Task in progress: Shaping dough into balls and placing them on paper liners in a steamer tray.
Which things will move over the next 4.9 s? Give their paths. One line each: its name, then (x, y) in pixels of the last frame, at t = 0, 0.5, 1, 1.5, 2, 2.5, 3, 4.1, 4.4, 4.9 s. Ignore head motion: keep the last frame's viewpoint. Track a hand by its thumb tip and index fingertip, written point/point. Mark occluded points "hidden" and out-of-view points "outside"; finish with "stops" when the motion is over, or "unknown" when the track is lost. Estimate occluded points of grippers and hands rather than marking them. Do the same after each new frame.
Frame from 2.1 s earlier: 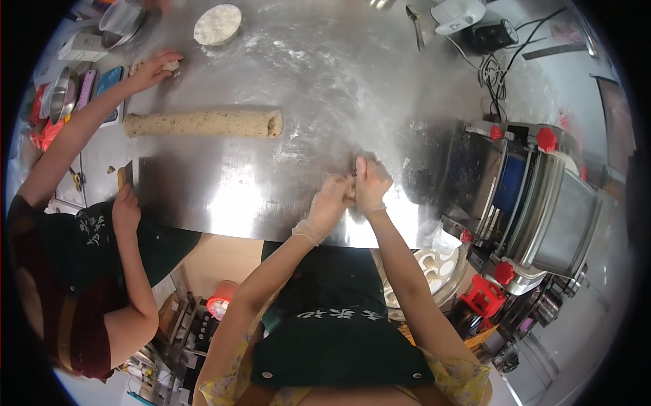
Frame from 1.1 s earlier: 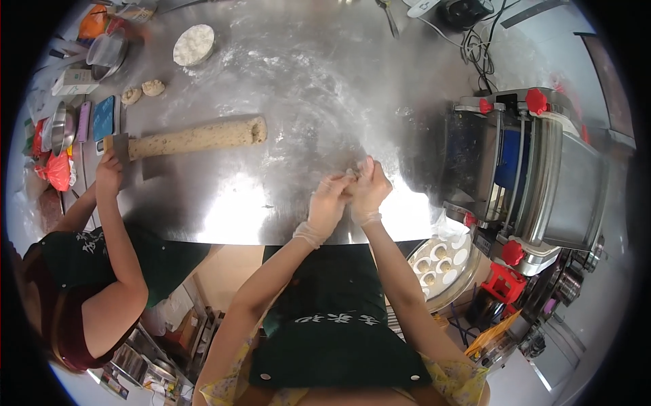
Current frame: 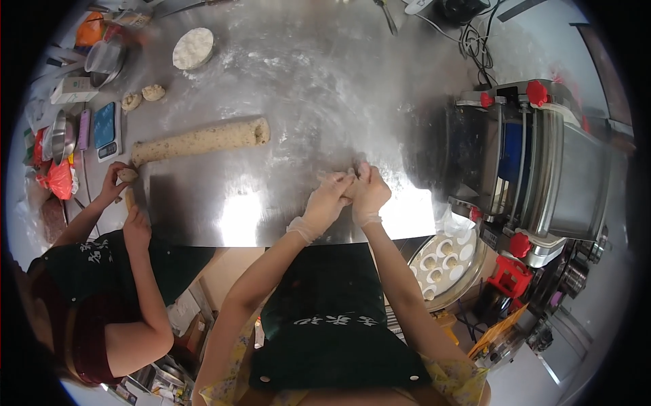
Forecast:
speckled dough ball: (350, 188) (337, 182) (335, 186) (338, 194) (349, 200) (355, 208) (367, 215) (369, 209) (380, 210) (385, 194)
left hand: (346, 201)/(351, 177) (337, 196)/(343, 174) (336, 202)/(336, 175) (352, 207)/(358, 176) (358, 199)/(345, 175) (374, 227)/(357, 179) (381, 214)/(373, 177) (371, 201)/(366, 170) (393, 205)/(393, 171) (386, 193)/(382, 166)
right hand: (362, 165)/(363, 173) (347, 155)/(348, 164) (349, 162)/(351, 172) (376, 194)/(373, 191) (368, 191)/(352, 173) (381, 184)/(343, 170) (384, 188)/(348, 172) (382, 182)/(340, 174) (382, 176)/(347, 173) (400, 164)/(357, 166)

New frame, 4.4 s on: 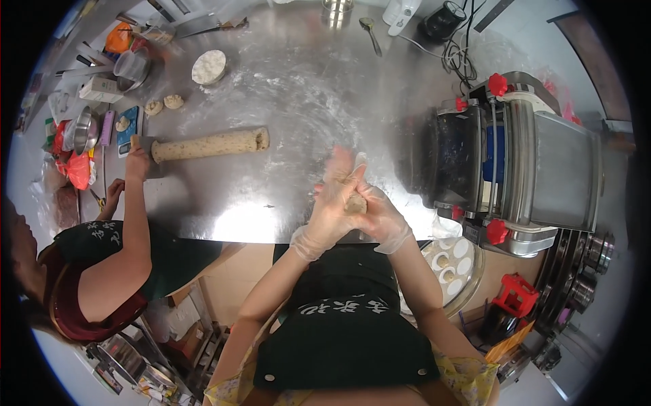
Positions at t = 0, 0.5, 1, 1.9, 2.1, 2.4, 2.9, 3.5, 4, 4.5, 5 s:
speckled dough ball: (355, 203) (362, 191) (357, 203) (320, 229) (335, 203) (328, 203) (329, 204) (324, 199) (323, 202) (322, 196) (321, 205)
left hand: (366, 198)/(363, 165) (362, 189)/(359, 167) (362, 195)/(357, 171) (322, 221)/(315, 197) (294, 206)/(280, 183) (299, 212)/(307, 184) (335, 210)/(326, 181) (320, 198)/(321, 169) (314, 211)/(321, 183) (323, 194)/(319, 167) (315, 214)/(318, 188)
right hand: (356, 174)/(329, 173) (373, 163)/(337, 168) (369, 179)/(346, 168) (333, 213)/(329, 201) (323, 195)/(338, 174) (329, 199)/(346, 179) (354, 207)/(350, 182) (344, 210)/(348, 180) (341, 198)/(346, 173) (326, 205)/(329, 178) (332, 198)/(335, 178)

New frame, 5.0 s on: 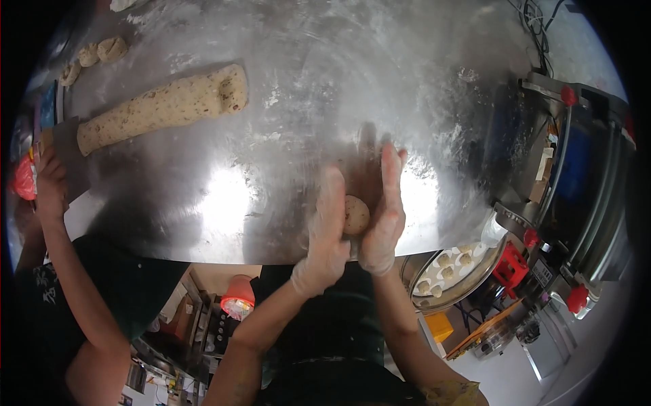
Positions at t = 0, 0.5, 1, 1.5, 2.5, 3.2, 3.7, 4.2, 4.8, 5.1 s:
speckled dough ball: (353, 215) (354, 216) (354, 217) (377, 233) (410, 257) (485, 237) (480, 224) (486, 227) stops
dough ball on paper liner: hidden hidden hidden hidden (478, 225) (478, 225) (478, 225) (478, 225) (466, 217) (468, 218)
left hand: (346, 237)/(342, 175) (364, 216)/(355, 143) (353, 243)/(344, 182) (377, 207)/(360, 146) (285, 158)/(287, 141) (243, 137)/(240, 120) (227, 135)/(222, 119) (233, 143)/(226, 127) (240, 140)/(235, 125) (240, 139)/(235, 124)
right hand: (381, 213)/(375, 160) (363, 240)/(357, 177) (391, 210)/(384, 147) (385, 219)/(385, 168) (391, 266)/(418, 242) (478, 239)/(489, 236) (474, 223)/(484, 221) (469, 227)/(485, 224) (454, 218)/(468, 211) (456, 231)/(475, 228)

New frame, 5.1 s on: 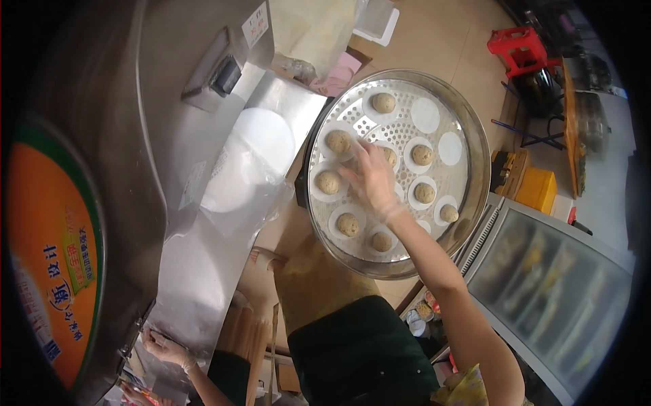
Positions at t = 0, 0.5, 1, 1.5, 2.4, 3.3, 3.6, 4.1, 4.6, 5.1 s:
dough ball on paper liner: (381, 242) (381, 242) (379, 240) (362, 241) stops
dough ball on paper liner: (419, 236) (419, 236) (419, 236) (419, 236) (413, 237) (390, 245) stops
dough ball on paper liner: (449, 213) (449, 213) (449, 213) (449, 213) (449, 213) (449, 213) (437, 221) (421, 236) stops
left hand: (152, 334)/(146, 330) (150, 334)/(145, 330) (149, 334)/(144, 330) (148, 332)/(142, 328) (145, 329)/(139, 325) stops
right hand: (347, 170)/(353, 139) (338, 236)/(336, 210) (373, 251)/(381, 227) (354, 249)/(359, 231) (408, 246)/(418, 228) (444, 221)/(457, 205) (431, 230)/(439, 214) (412, 248)/(423, 231) (384, 255)/(395, 234) (412, 248)/(425, 230)

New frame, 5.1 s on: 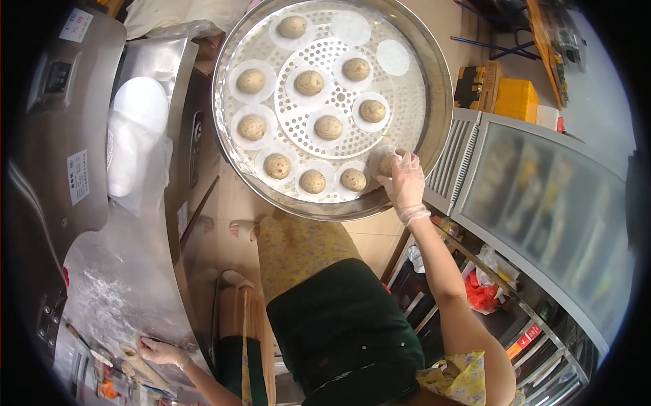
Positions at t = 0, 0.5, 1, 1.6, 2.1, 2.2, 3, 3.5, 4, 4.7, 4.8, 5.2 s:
speckled dough ball: (292, 27) (292, 27) (292, 27) (270, 45) stops
round white paper liner: (351, 28) (351, 28) (351, 28) (351, 28) (351, 28) (351, 28) (351, 28) (354, 34) (343, 21) (309, 25) stops
right hand: (381, 179)/(389, 154) (381, 182)/(386, 158) (309, 46)/(312, 20) (273, 53)/(269, 38) (275, 55)/(267, 32) (279, 53)/(270, 29) (369, 68)/(372, 50) (358, 40)/(375, 35) (351, 22)/(357, 26) (324, 31)/(339, 27) (355, 33)/(370, 32) (394, 73)/(416, 72)

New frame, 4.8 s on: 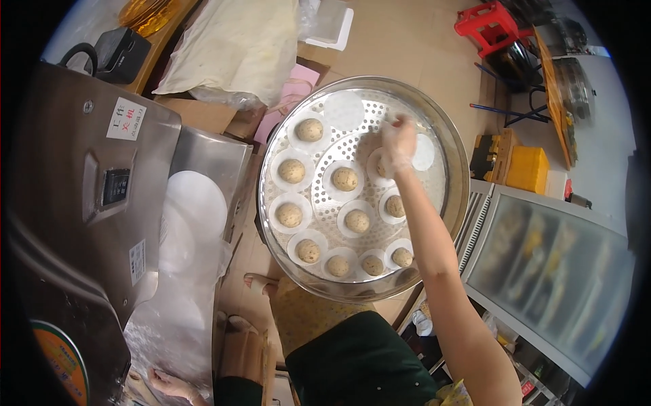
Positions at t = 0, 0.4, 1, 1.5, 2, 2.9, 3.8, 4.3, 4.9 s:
round white paper liner: (422, 152) (417, 149) (385, 108) (381, 110) hidden hidden hidden hidden hidden
speckled dough piece: hidden hidden hidden hidden hidden (120, 375) (172, 358) stops
left hand: (155, 372)/(150, 370) (152, 374)/(146, 372) (152, 373)/(147, 371) (153, 373)/(148, 371) (166, 368)/(160, 366) (134, 364)/(130, 364) (187, 349)/(162, 344) (187, 361)/(170, 357) (183, 355)/(178, 353)
right hand: (384, 120)/(398, 118) (415, 157)/(435, 155) (397, 114)/(399, 114) (391, 115)/(397, 117) (338, 255)/(336, 254) (164, 292)/(189, 306) (160, 337)/(166, 331) (153, 339)/(150, 336) (150, 342)/(151, 334)

